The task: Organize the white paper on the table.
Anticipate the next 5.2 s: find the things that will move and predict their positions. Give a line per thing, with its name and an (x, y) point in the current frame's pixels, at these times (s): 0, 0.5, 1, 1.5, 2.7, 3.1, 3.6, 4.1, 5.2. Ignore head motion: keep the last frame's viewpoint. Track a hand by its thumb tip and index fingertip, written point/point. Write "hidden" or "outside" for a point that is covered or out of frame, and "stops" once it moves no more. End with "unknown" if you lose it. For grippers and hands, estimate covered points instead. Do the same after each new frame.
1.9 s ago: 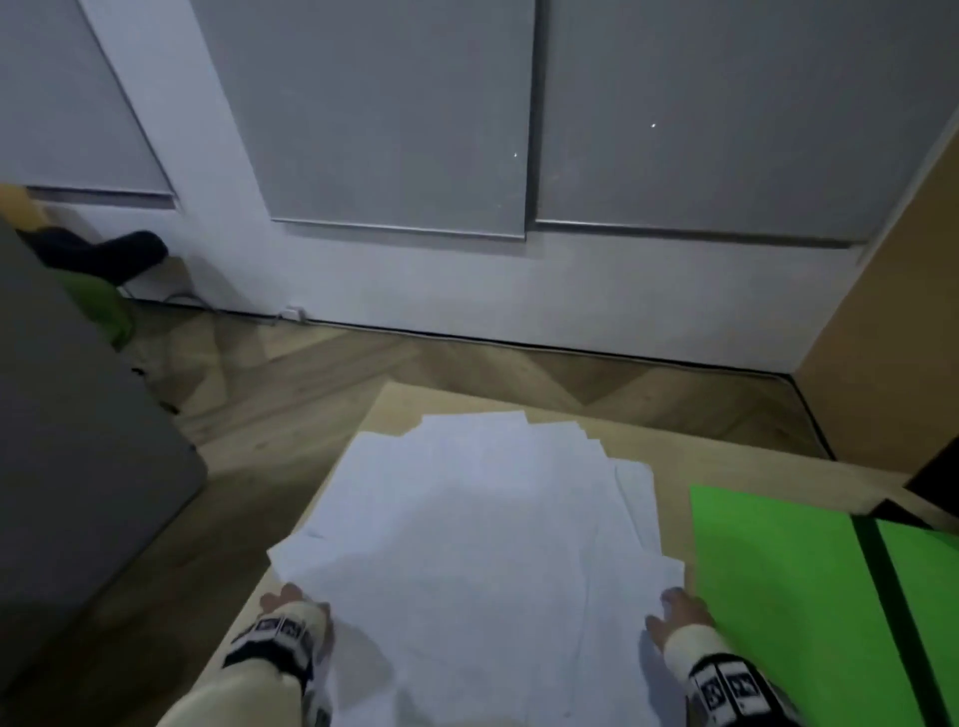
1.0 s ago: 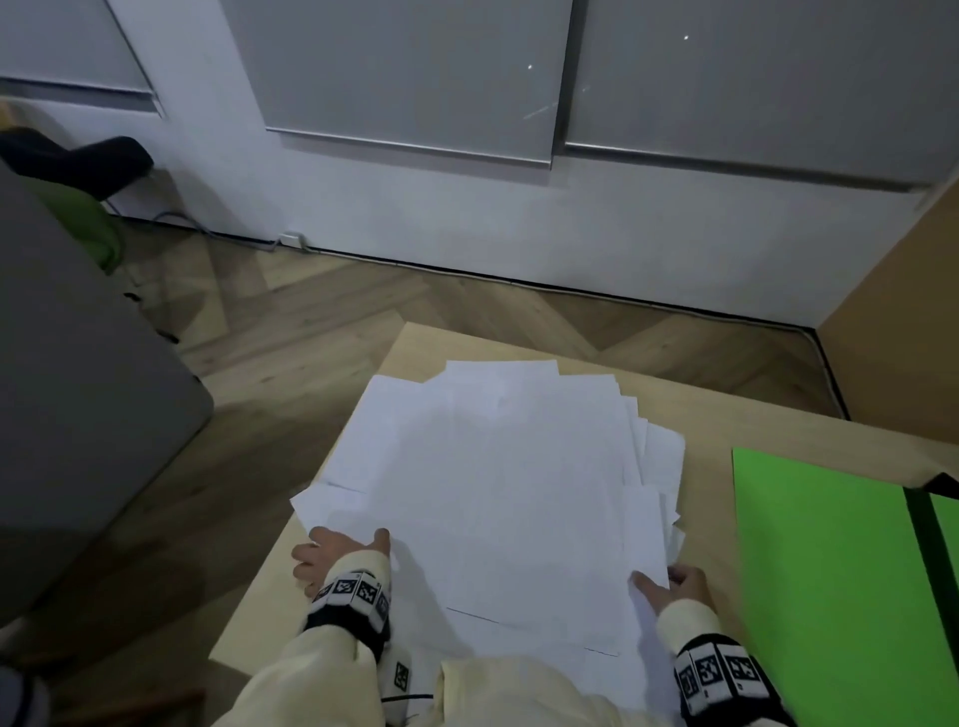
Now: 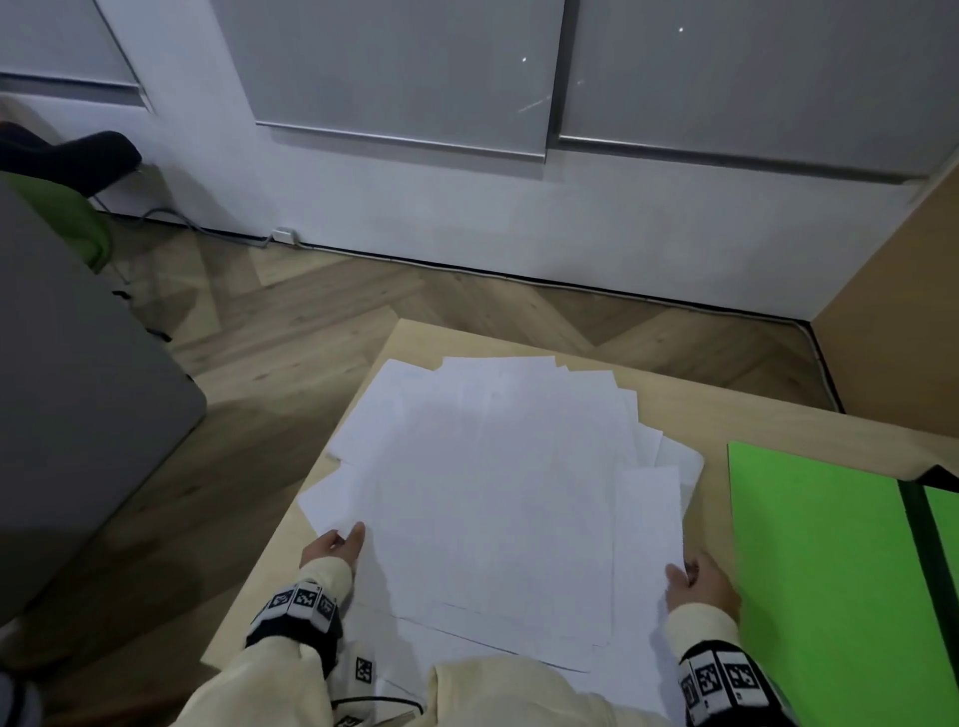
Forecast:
stack of white paper sheets: (502, 517) (497, 518) (487, 515) (490, 518) (503, 509) (505, 504) (491, 500) (499, 495) (510, 503)
left hand: (363, 527)/(358, 553) (359, 588)/(349, 539) (359, 544)/(343, 543) (349, 543)/(348, 542) (407, 507)/(367, 505) (406, 497)/(361, 503) (404, 465)/(375, 495) (362, 477)/(361, 495) (400, 486)/(398, 493)
right hand: (675, 572)/(682, 580) (625, 559)/(640, 569) (607, 591)/(617, 564) (619, 533)/(623, 516) (617, 556)/(667, 544) (604, 570)/(627, 556) (583, 550)/(592, 522) (640, 522)/(643, 505) (608, 542)/(641, 532)

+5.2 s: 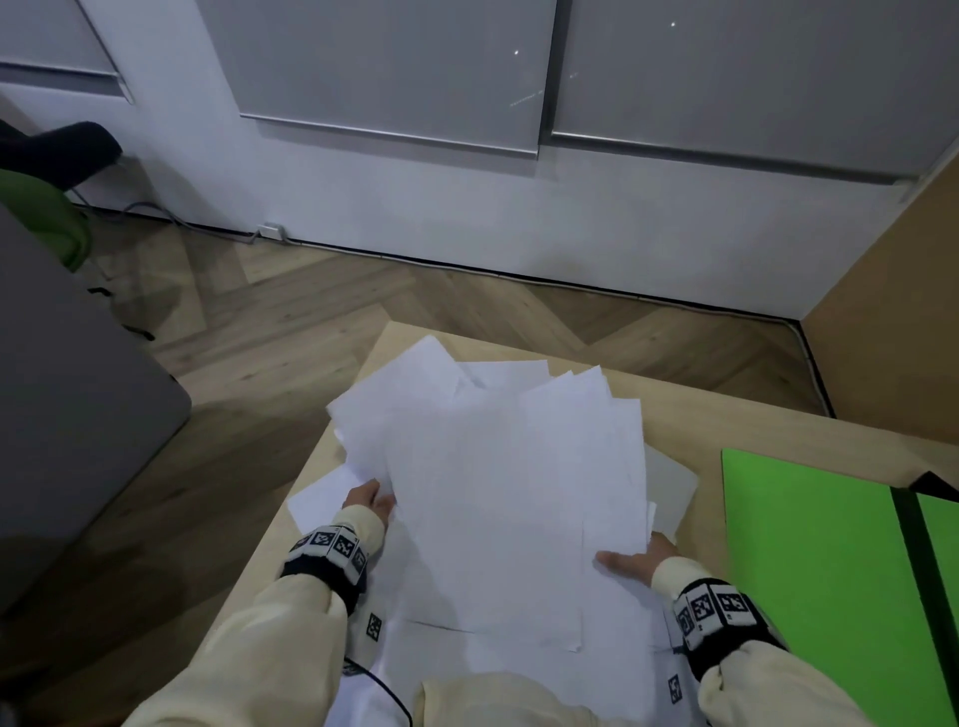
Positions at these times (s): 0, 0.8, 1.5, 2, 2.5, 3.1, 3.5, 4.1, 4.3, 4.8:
left hand: (388, 497)/(387, 505) (386, 487)/(368, 491) (393, 475)/(404, 499) (410, 533)/(379, 521) (404, 543)/(374, 523) (373, 537)/(356, 524) (386, 534)/(376, 524) (445, 512)/(412, 511) (423, 522)/(392, 516) (430, 509)/(390, 508)
right hand: (602, 553)/(635, 542) (592, 546)/(621, 541) (592, 547)/(615, 522) (640, 564)/(662, 558) (604, 562)/(623, 562) (673, 549)/(699, 550) (695, 448)/(719, 454) (615, 565)/(607, 535) (638, 592)/(608, 573) (624, 576)/(623, 584)

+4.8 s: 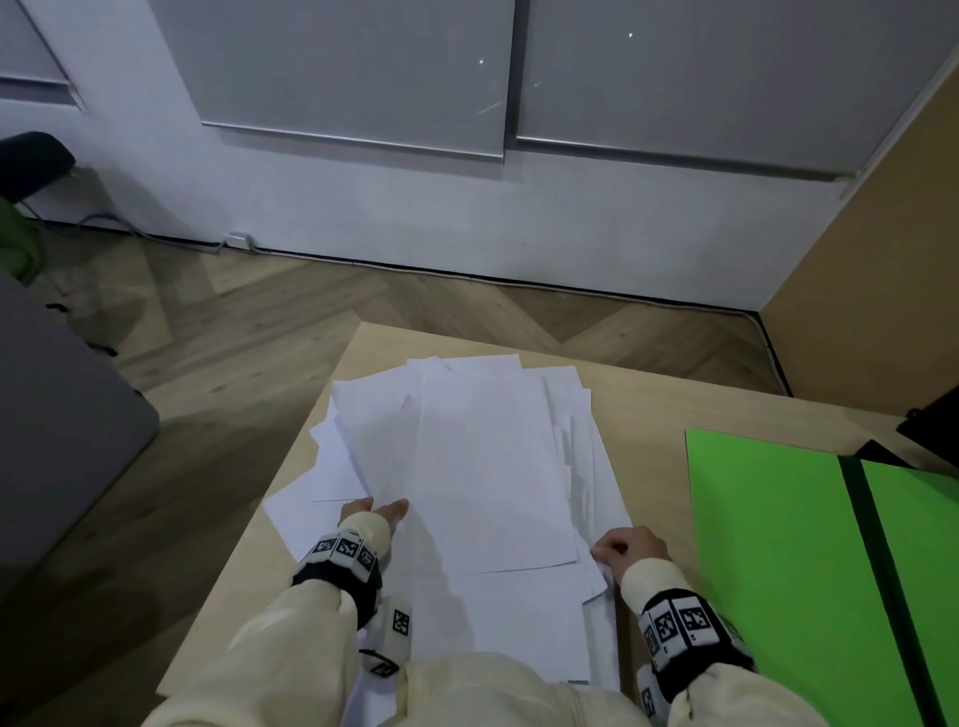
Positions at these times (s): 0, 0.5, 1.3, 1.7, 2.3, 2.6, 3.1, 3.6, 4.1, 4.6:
stack of white paper sheets: (472, 507) (475, 511) (473, 501) (476, 502) (472, 495) (471, 508) (481, 507) (502, 502) (481, 515) (497, 509)
left hand: (408, 501)/(368, 504) (376, 502)/(358, 507) (412, 511)/(385, 513) (412, 535)/(372, 524) (424, 523)/(394, 528) (420, 532)/(391, 524) (398, 520)/(385, 513) (453, 504)/(442, 494) (355, 527)/(292, 540) (400, 460)/(371, 494)
right hand: (598, 552)/(596, 559) (712, 545)/(702, 549) (596, 572)/(585, 573) (589, 555)/(584, 552) (550, 537)/(557, 511) (592, 511)/(621, 490) (575, 515)/(581, 515) (597, 467)/(621, 509) (586, 546)/(630, 534) (590, 544)/(627, 534)

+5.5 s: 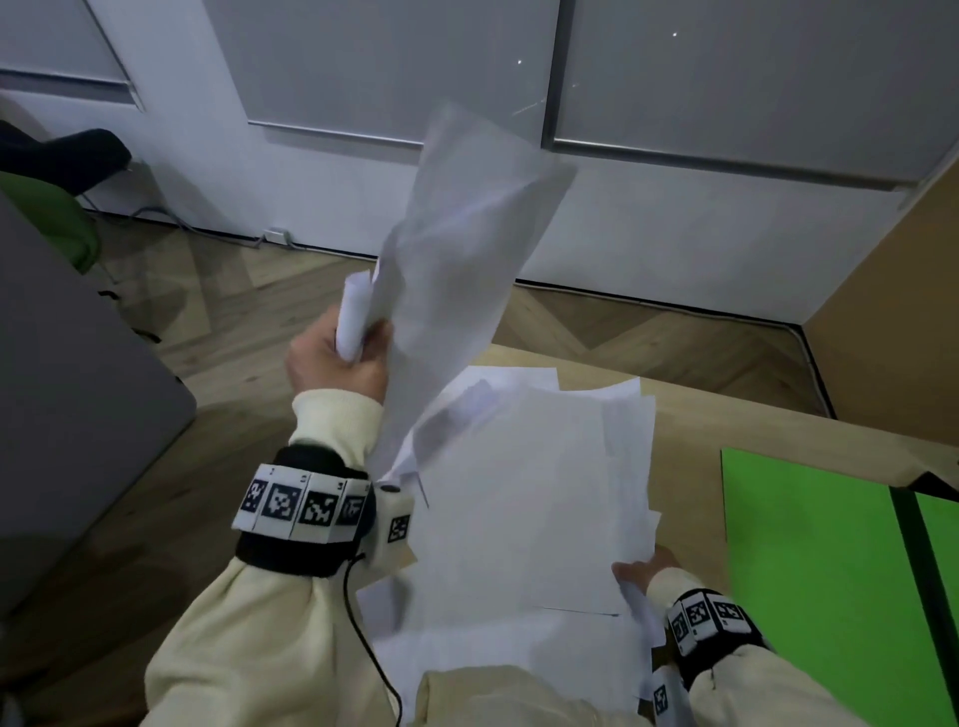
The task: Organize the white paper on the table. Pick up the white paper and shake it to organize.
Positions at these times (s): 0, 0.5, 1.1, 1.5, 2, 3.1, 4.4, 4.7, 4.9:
stack of white paper sheets: (517, 502) (513, 457) (531, 519) (534, 503) (525, 514) (526, 510) hidden (576, 402) (566, 333)
left hand: (382, 329)/(374, 350) (424, 358)/(398, 357) (444, 501)/(428, 490) (411, 496)/(371, 496) (412, 511)/(410, 478) (454, 523)/(421, 498) unknown
right hand: (613, 571)/(638, 559) (619, 570)/(645, 557) (636, 513)/(650, 540) (623, 551)/(654, 541) (610, 522)/(649, 525) (592, 552)/(631, 532) unknown

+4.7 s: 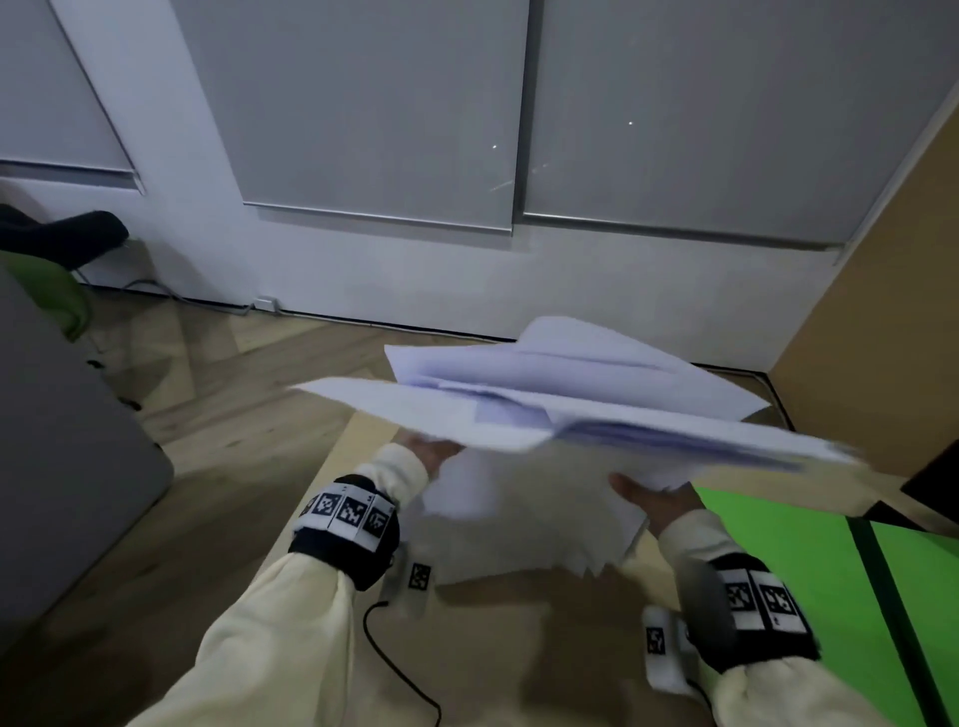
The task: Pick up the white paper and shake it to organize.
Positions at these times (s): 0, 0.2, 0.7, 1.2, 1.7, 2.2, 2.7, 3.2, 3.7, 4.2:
stack of white paper sheets: (542, 442) (528, 379) (515, 386) (538, 386) (550, 383) (566, 377) (549, 408) (557, 419) (576, 390) (546, 444)
left hand: (465, 438)/(454, 433) (468, 384)/(437, 382) (488, 432)/(433, 438) (475, 447)/(447, 423) (502, 390)/(454, 381) (421, 312)/(426, 333) (424, 297)/(444, 347) (459, 307)/(436, 349) (515, 337)/(514, 351) (480, 335)/(466, 357)
right hand: (602, 472)/(634, 458) (613, 413)/(625, 406) (591, 455)/(624, 458) (585, 453)/(614, 437) (595, 433)/(622, 429) (609, 429)/(639, 413) (592, 437)/(633, 426) (589, 471)/(606, 443) (608, 436)/(625, 407) (575, 459)/(599, 433)

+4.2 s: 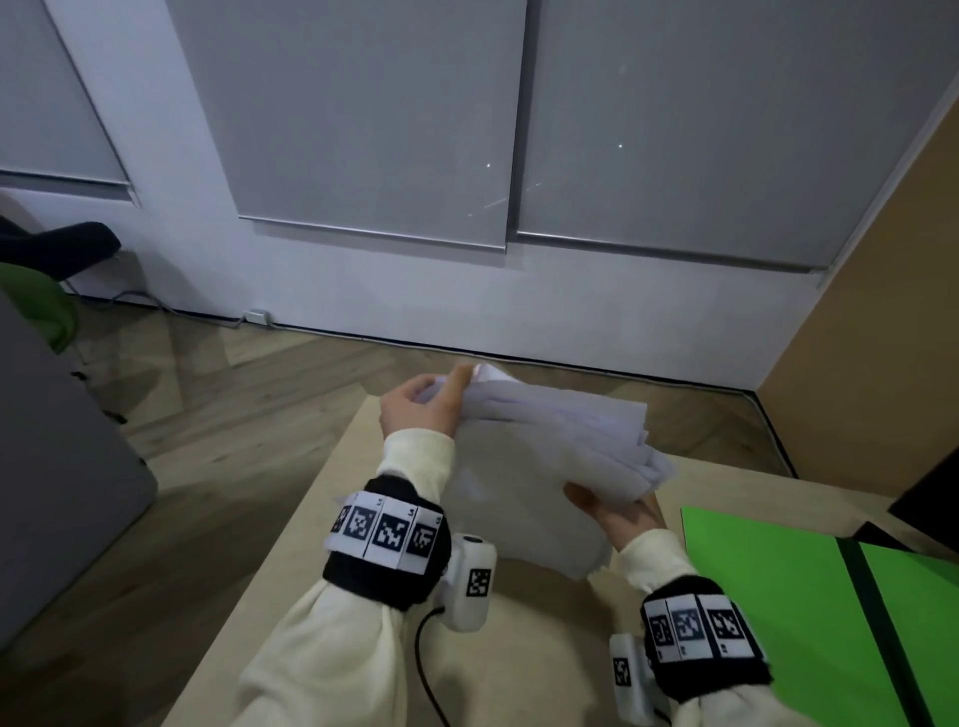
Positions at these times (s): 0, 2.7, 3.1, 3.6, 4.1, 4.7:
stack of white paper sheets: (539, 465) (480, 607) (488, 601) (488, 606) (487, 594) (486, 611)
left hand: (475, 356)/(462, 378) (376, 616)/(344, 622) (377, 577)/(360, 584) (357, 606)/(337, 598) (366, 574)/(336, 579) (373, 560)/(366, 572)
right hand: (568, 480)/(592, 453) (625, 622)/(625, 626) (627, 622)/(643, 634) (630, 619)/(635, 634) (591, 610)/(622, 632) (593, 652)/(641, 649)

